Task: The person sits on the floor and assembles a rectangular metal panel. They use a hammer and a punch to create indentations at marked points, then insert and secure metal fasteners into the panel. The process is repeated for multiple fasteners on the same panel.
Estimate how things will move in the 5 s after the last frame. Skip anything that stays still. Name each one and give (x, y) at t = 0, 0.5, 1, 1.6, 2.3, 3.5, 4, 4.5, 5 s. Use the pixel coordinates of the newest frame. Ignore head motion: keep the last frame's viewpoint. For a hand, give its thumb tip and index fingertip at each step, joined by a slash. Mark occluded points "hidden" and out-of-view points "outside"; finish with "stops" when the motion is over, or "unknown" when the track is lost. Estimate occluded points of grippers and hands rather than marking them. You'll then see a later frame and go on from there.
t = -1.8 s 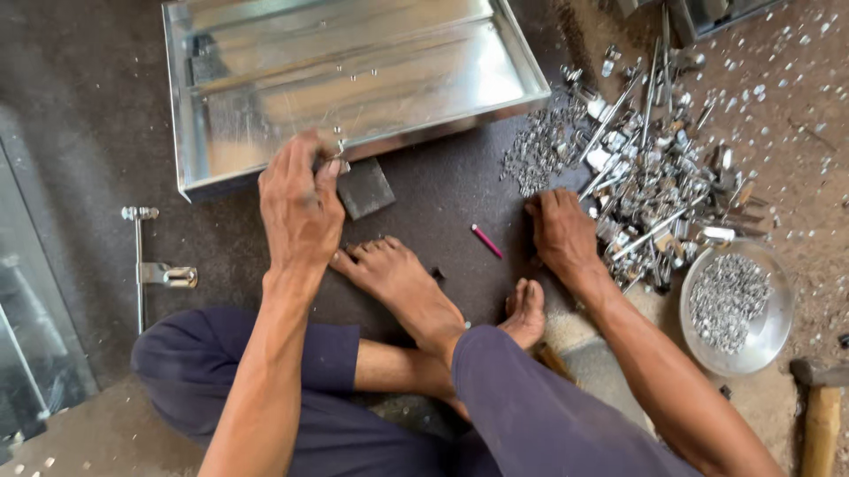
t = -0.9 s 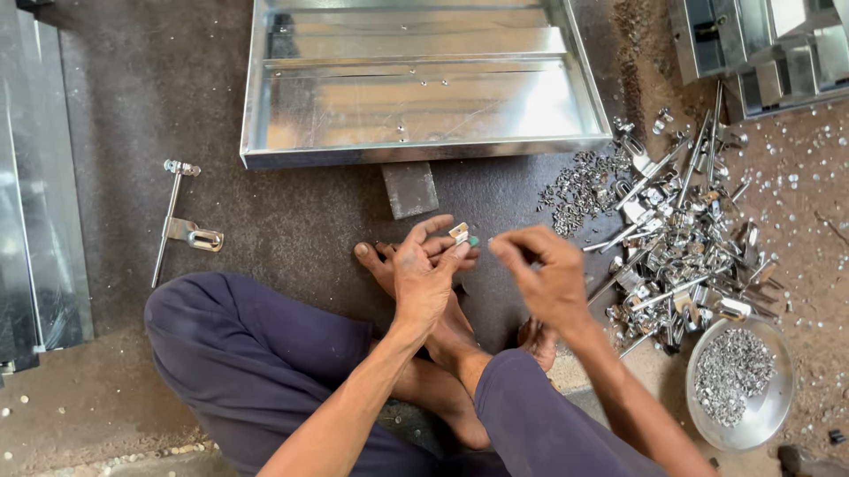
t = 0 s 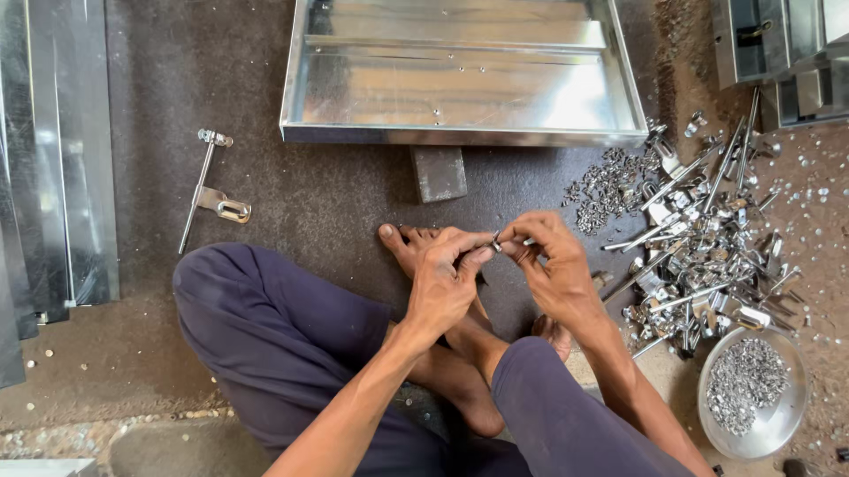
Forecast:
rectangular sheet-metal panel: (460, 56) (446, 37) outside outside (445, 75) (459, 105) (459, 109) (462, 106) (462, 113)
wooden-handled ball-peen hammer: (601, 285) (601, 285) (601, 285) (601, 285) (601, 285) (613, 310) (558, 239) (505, 199) (583, 178)
small metal latch bracket: (497, 242) (486, 213) outside outside hidden hidden hidden hidden hidden
left hand: (489, 250)/(493, 234) (432, 167)/(444, 100) outside outside (399, 149)/(411, 149) (431, 212)/(418, 195) (429, 214)/(424, 201) (430, 213)/(416, 197) (426, 219)/(416, 201)
right hand: (506, 249)/(504, 239) (498, 221)/(496, 200) outside outside (464, 146)/(465, 145) (641, 353)/(658, 361) (573, 314)/(574, 300) (522, 264)/(520, 255) (507, 264)/(515, 269)

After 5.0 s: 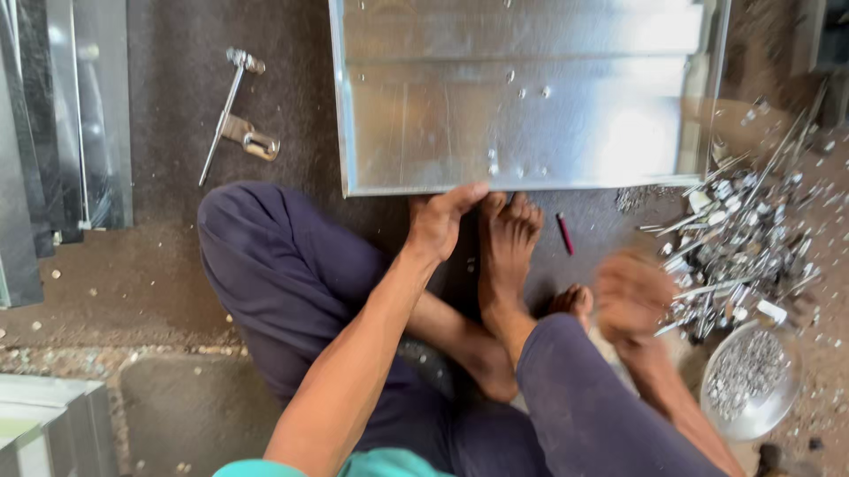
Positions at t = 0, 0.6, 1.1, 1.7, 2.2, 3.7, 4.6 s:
rectangular sheet-metal panel: (524, 73) (504, 61) (550, 23) (564, 32) (548, 37) (567, 21) (542, 56)
wooden-handled ball-peen hammer: (677, 179) (610, 267) (664, 254) (664, 254) (664, 254) (613, 202) (633, 242)
gray steel anvil block: hidden hidden (499, 131) (495, 146) (491, 159) (491, 159) hidden
left hand: (475, 191)/(464, 168) (499, 150)/(497, 146) (493, 54)/(488, 62) (502, 112)/(517, 129) (396, 21)/(399, 52) (445, 99)/(406, 85) (397, 51)/(392, 74)
right hand: (548, 246)/(553, 252) (625, 309)/(630, 319) (478, 138)/(489, 99) (539, 126)/(542, 107) (618, 304)/(651, 288) (592, 265)/(590, 264) (629, 164)/(619, 190)

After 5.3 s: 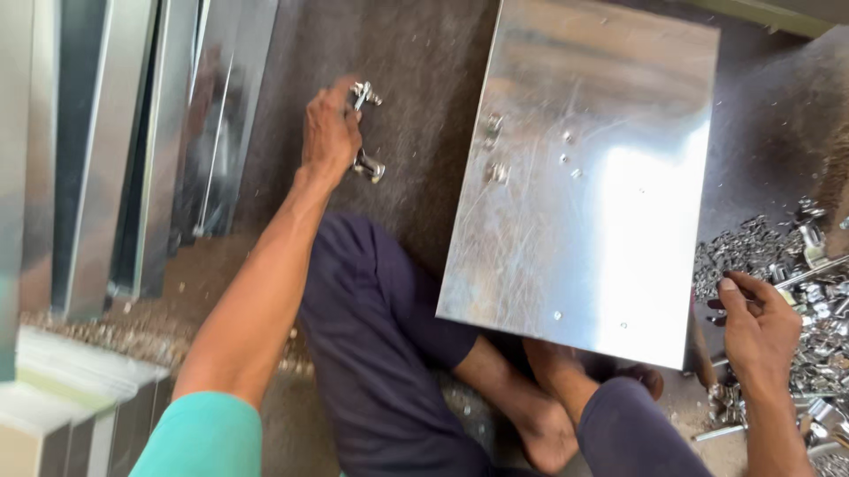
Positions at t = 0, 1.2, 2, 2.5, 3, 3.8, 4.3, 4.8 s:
sliding bolt latch with hasp: (361, 133) (597, 154) (571, 120) (564, 115) (563, 118) (564, 122) (557, 122) (547, 123)
left hand: (349, 112)/(348, 80) (650, 184)/(650, 186) (568, 136)/(570, 125) stops
right hand: (722, 285)/(727, 275) (711, 272)/(711, 261) (636, 122)/(632, 112) (599, 104)/(592, 98) (583, 118)/(582, 113) (717, 246)/(722, 244) (674, 148)/(672, 148) (584, 135)/(616, 117)

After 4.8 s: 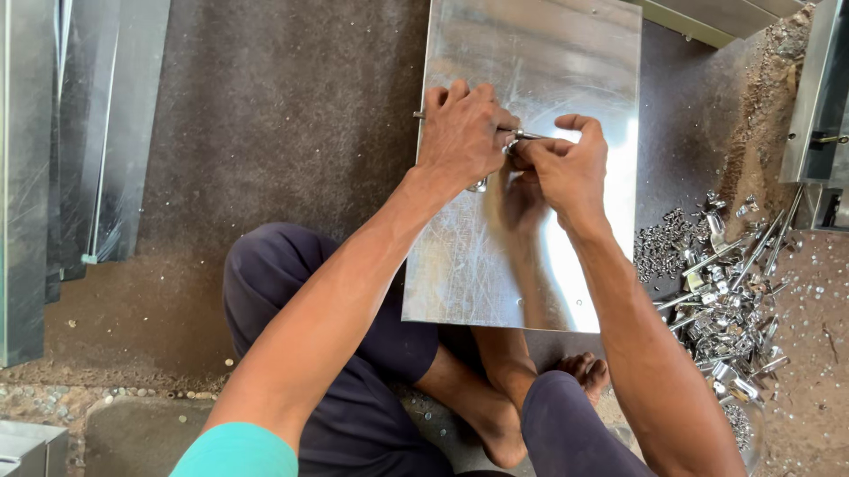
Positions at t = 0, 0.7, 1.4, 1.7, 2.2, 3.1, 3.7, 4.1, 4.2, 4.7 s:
rectangular sheet-metal panel: (528, 166) (535, 151) (683, 171) (535, 131) (497, 174) (499, 62) (475, 114) (486, 119) (483, 115) (486, 110)
wooden-handled ball-peen hammer: (662, 324) (662, 324) (662, 324) (662, 324) (662, 324) (662, 324) (618, 298) (638, 296) (588, 247) (560, 198)
sliding bolt latch with hasp: (491, 135) (485, 115) (521, 211) (537, 252) (531, 285) (499, 162) (467, 262) (475, 256) stops
left hand: (504, 139)/(512, 130) (463, 190)/(453, 120) (584, 273)/(622, 261) (483, 289)/(503, 277) (448, 204)/(476, 199) (449, 69)/(487, 66) (474, 217)/(471, 195) (477, 212)/(468, 191) (478, 209)/(469, 188) (479, 207)/(475, 189)
right hand: (525, 142)/(553, 122) (533, 125)/(531, 100) (709, 227)/(686, 200) (586, 196)/(576, 188) (563, 226)/(542, 210) (520, 131)/(538, 111) (615, 326)/(629, 323) (621, 376)/(621, 358) (588, 321)/(583, 319) (575, 270)/(576, 292)

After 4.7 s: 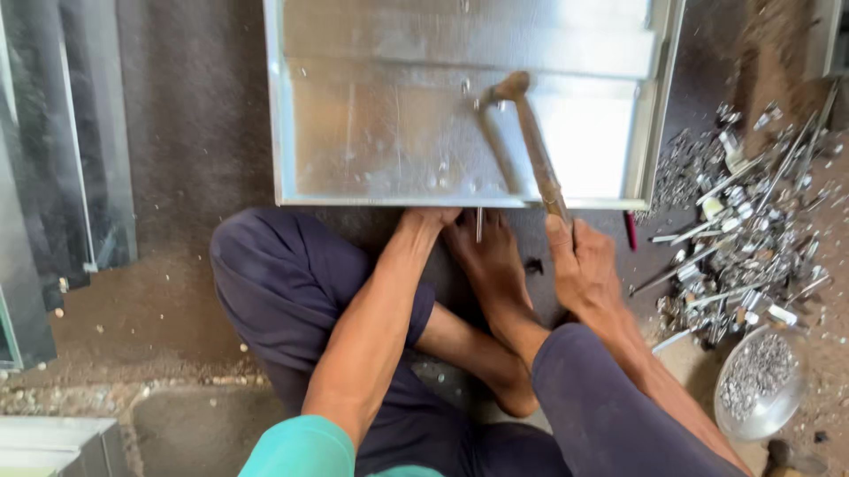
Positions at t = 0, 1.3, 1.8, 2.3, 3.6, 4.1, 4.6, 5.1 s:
rectangular sheet-metal panel: (471, 77) (530, 85) (531, 83) (536, 85) (419, 145) outside outside outside
wooden-handled ball-peen hammer: (537, 152) (689, 139) (631, 120) (625, 128) (630, 115) stops
sliding bolt latch with hasp: (479, 224) (528, 236) (523, 224) (523, 224) hidden hidden hidden hidden
left hand: (476, 178)/(472, 160) (481, 175)/(495, 175) (479, 200)/(534, 151) (466, 184)/(535, 143) (363, 196)/(335, 145) (143, 399)/(113, 412) outside outside
right hand: (570, 227)/(576, 250) (622, 228)/(653, 227) (620, 221)/(614, 237) (600, 239)/(600, 248) (484, 202)/(499, 191) (316, 303)/(294, 282) (148, 434)/(147, 404) (157, 461)/(147, 456)

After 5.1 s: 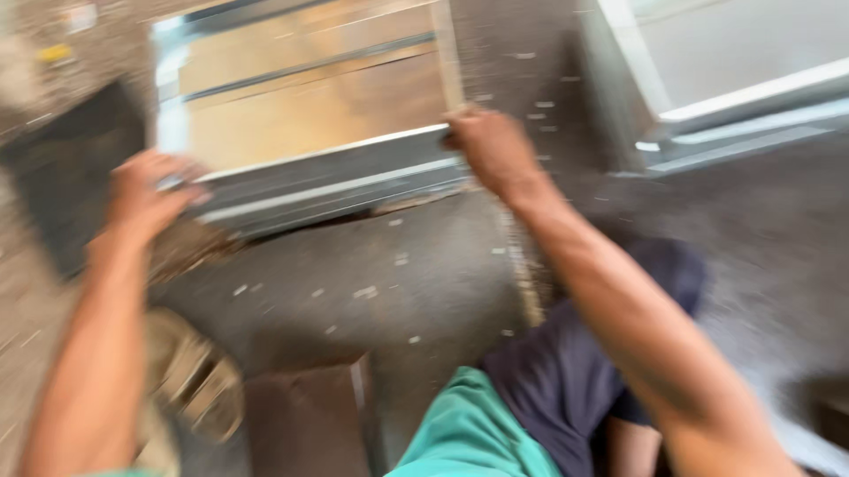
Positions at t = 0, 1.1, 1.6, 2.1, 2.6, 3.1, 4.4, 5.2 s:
rectangular sheet-metal panel: (736, 56) outside outside outside outside outside stops
wooden-handled ball-peen hammer: (778, 436) (778, 436) (778, 436) (778, 436) (778, 436) (778, 436) outside outside
left hand: (206, 195)/(203, 170) outside outside (841, 359)/(839, 340) (790, 358)/(794, 337) outside outside outside

